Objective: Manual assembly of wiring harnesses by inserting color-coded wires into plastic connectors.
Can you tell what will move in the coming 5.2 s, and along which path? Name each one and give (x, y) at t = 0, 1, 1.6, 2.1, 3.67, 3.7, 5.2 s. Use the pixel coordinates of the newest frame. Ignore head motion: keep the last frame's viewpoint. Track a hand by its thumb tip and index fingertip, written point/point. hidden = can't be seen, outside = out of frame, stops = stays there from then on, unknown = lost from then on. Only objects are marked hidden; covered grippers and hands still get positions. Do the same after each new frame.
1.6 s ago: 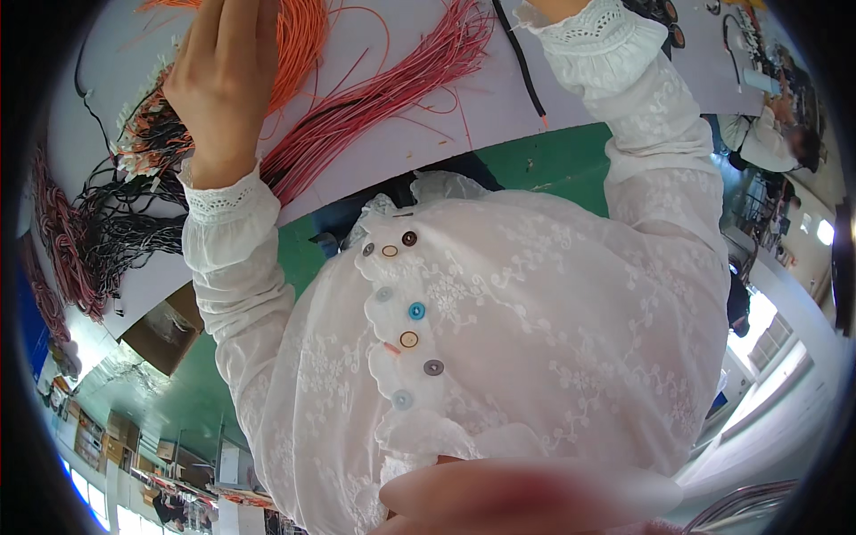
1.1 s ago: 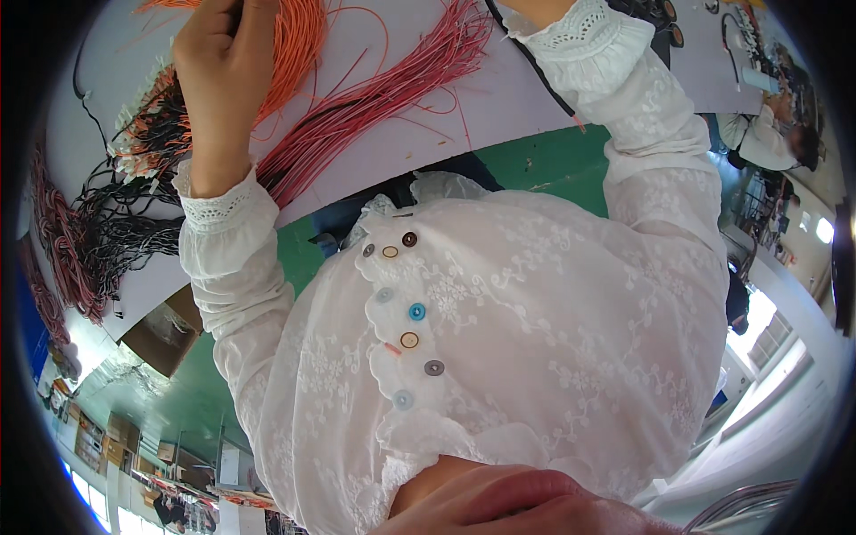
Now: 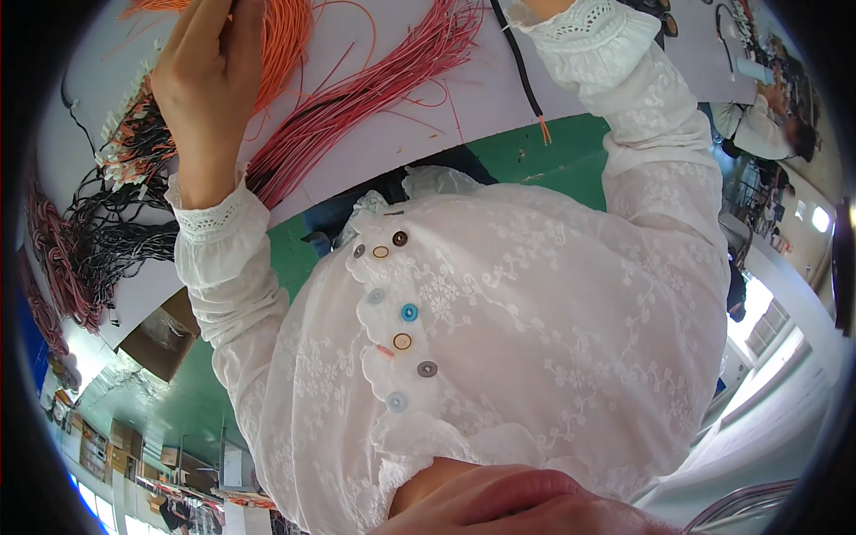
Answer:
black sleeve tube: (510, 40) (514, 44) (518, 49) (493, 28) outside outside outside
orange, pink and black wire harness: (544, 131) (554, 137) (219, 24) outside outside outside outside

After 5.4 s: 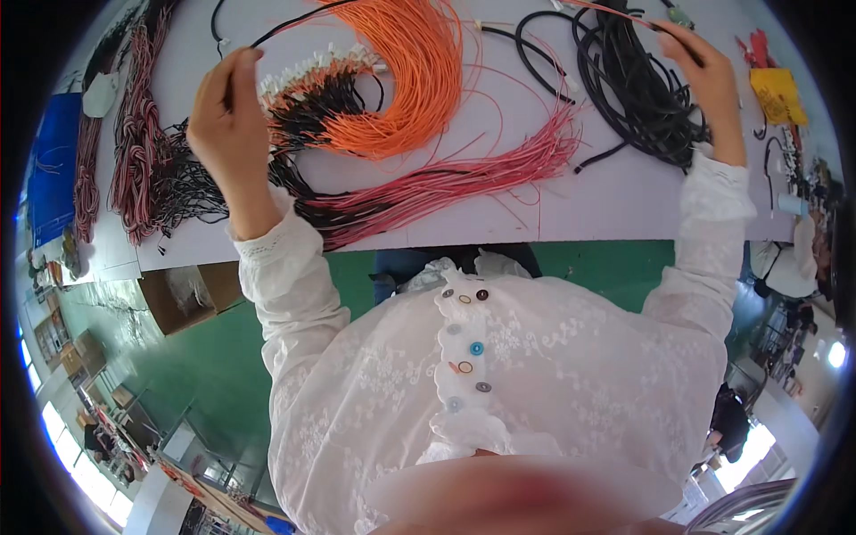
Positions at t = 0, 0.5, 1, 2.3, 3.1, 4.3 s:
black sleeve tube: (662, 114) (695, 131) stops
orange, pink and black wire harness: (301, 19) (246, 31) (400, 128) (564, 64) (586, 60) (576, 59)
left hand: (252, 57)/(256, 49) (209, 83)/(221, 73) (380, 154)/(378, 146) (531, 58)/(541, 32) (578, 67)/(584, 78) (570, 69)/(577, 90)
right hand: (663, 40)/(655, 21) (649, 22)/(648, 7) (431, 51)/(377, 89) (541, 78)/(493, 74) (617, 58)/(608, 40) (592, 60)/(574, 44)

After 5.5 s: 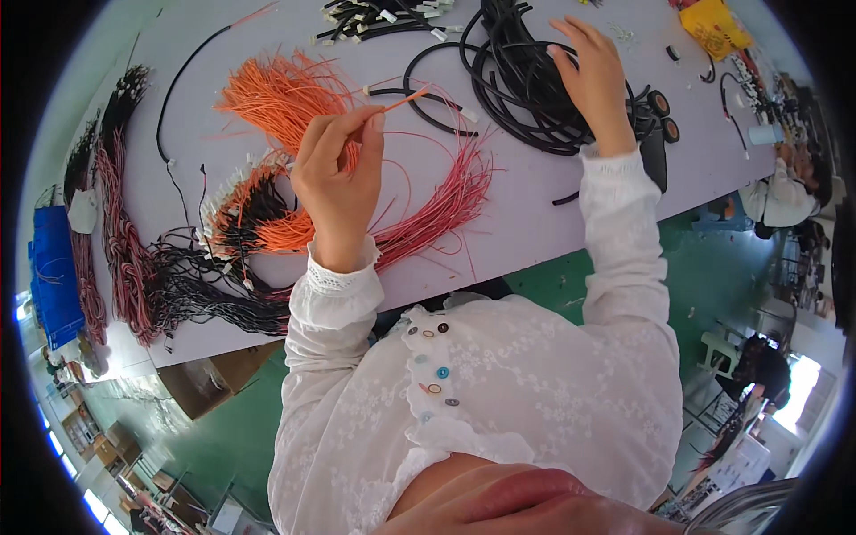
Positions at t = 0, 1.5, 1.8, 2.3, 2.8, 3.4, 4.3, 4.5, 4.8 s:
black sleeve tube: (629, 107) (468, 139) (470, 146) (469, 145) (482, 161) (475, 137) (469, 144) stops
orange, pink and black wire harness: (388, 108) (405, 123) (410, 127) (423, 129) (424, 124) (394, 123) (419, 127) (422, 123) (446, 141)
left hand: (374, 122)/(373, 113) (395, 135)/(395, 123) (420, 129)/(408, 111) (409, 135)/(422, 141) (411, 143)/(401, 131) (387, 137)/(385, 130) (400, 150)/(393, 134) (405, 150)/(396, 128) (394, 168)/(410, 155)
right hand: (554, 42)/(551, 32) (435, 114)/(429, 98) (438, 110)/(435, 98) (439, 131)/(429, 116) (439, 116)/(437, 124) (460, 94)/(448, 88) (454, 100)/(443, 96) (458, 101)/(444, 100) (465, 110)/(457, 113)

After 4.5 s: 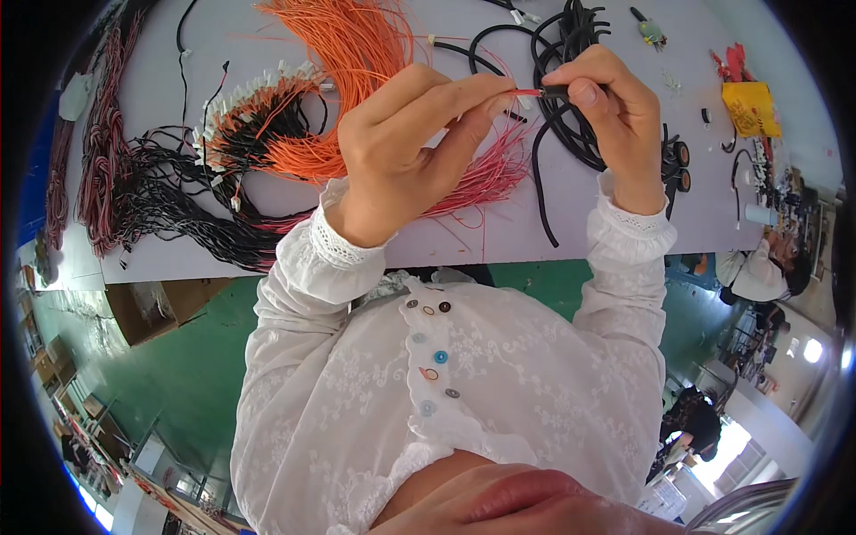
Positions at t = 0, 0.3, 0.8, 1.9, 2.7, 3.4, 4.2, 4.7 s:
black sleeve tube: (546, 128) (545, 129) (544, 130) (555, 152) (551, 186) (551, 165) (560, 159) (556, 187)
orange, pink and black wire harness: (522, 92) (537, 120) (512, 111) (493, 113) (491, 88) (479, 94) (465, 97) (436, 105)
left hand: (489, 112)/(504, 86) (467, 124)/(509, 118) (500, 122)/(499, 107) (477, 109)/(491, 99) (498, 81)/(494, 70) (475, 99)/(474, 87) (436, 119)/(437, 108) (472, 124)/(454, 82)
right hand: (565, 89)/(547, 81) (569, 100)/(549, 98) (537, 107)/(534, 91) (537, 103)/(530, 89) (508, 104)/(496, 84) (515, 103)/(501, 82) (533, 86)/(515, 74) (487, 111)/(470, 85)

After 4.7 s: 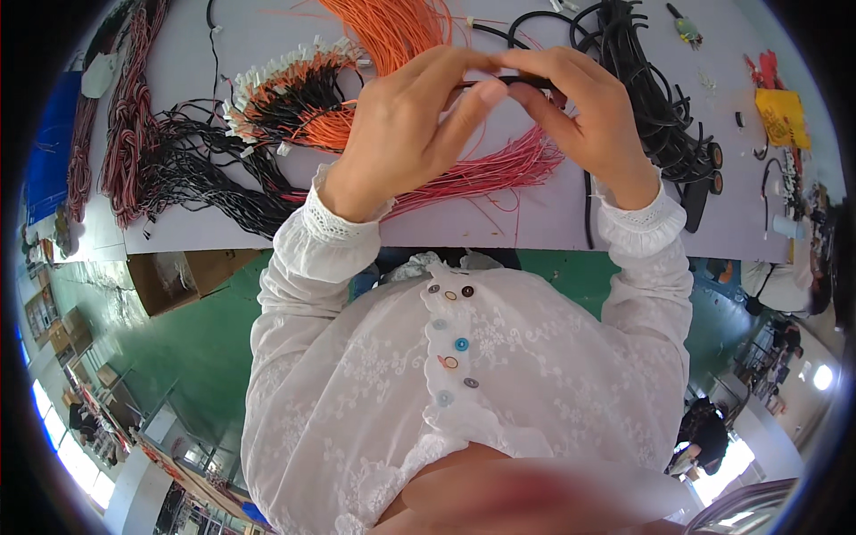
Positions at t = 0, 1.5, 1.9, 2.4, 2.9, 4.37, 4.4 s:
black sleeve tube: (586, 174) (590, 186) (587, 177) (587, 167) (587, 173) (562, 92) (562, 91)
orange, pink and black wire harness: (468, 84) (492, 75) (477, 85) (479, 81) (481, 82) (467, 85) (467, 85)
left hand: (504, 105)/(487, 62) (472, 83)/(470, 71) (452, 92)/(447, 78) (458, 86)/(450, 73) (464, 90)/(460, 73) (442, 98)/(444, 82) (442, 97)/(444, 81)

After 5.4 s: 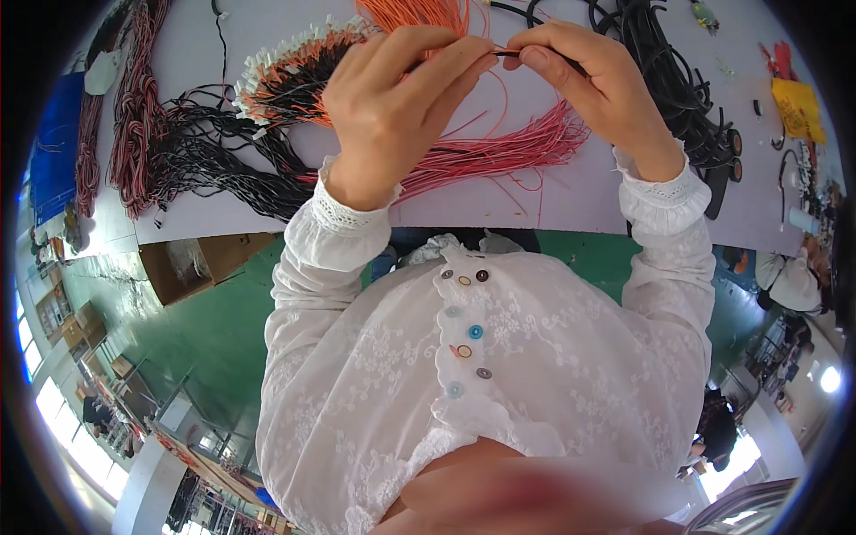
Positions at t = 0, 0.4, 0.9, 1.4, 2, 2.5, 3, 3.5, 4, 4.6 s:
black sleeve tube: (575, 64) (569, 74) (570, 60) (557, 62) (576, 55) (564, 58) (571, 56) (550, 57) (605, 164) (570, 55)
orange, pink and black wire harness: (500, 52) (505, 54) (504, 53) (449, 57) (518, 52) (491, 51) (467, 55) (440, 56) (400, 53) (499, 51)
left hand: (480, 57)/(481, 39) (492, 60)/(488, 59) (487, 56)/(485, 56) (490, 44)/(495, 55) (470, 73)/(488, 57) (480, 59)/(477, 45) (494, 54)/(483, 43) (485, 58)/(476, 45) (457, 33)/(458, 49) (500, 55)/(504, 37)
right hand: (529, 64)/(511, 48) (526, 67)/(514, 46) (524, 64)/(525, 42) (509, 57)/(512, 36) (530, 59)/(530, 47) (510, 65)/(512, 49) (513, 60)/(517, 35) (512, 59)/(512, 36) (492, 50)/(485, 33) (513, 50)/(512, 37)

